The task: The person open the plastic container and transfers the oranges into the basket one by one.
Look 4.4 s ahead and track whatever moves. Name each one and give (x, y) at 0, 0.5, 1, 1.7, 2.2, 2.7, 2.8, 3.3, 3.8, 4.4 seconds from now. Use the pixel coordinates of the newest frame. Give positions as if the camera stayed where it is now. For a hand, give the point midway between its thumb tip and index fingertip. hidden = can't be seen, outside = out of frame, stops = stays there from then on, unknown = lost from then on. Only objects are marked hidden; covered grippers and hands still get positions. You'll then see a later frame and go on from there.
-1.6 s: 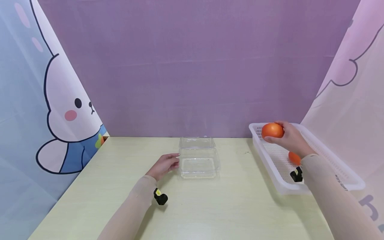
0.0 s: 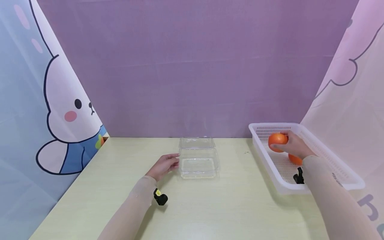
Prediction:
round orange: (278, 142) (278, 145) (279, 148) (278, 153) (278, 155) stops
right hand: (276, 141) (277, 145) (276, 147) (275, 151) (276, 153) (277, 151) (277, 150) (277, 149) (276, 147) (276, 145)

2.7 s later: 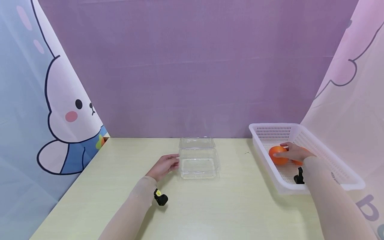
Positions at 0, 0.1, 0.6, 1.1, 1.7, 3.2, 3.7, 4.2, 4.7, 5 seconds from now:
right hand: (277, 151) (277, 150) (277, 149) (277, 148) (276, 146) (266, 135) (262, 133) (256, 131) (249, 131) unknown

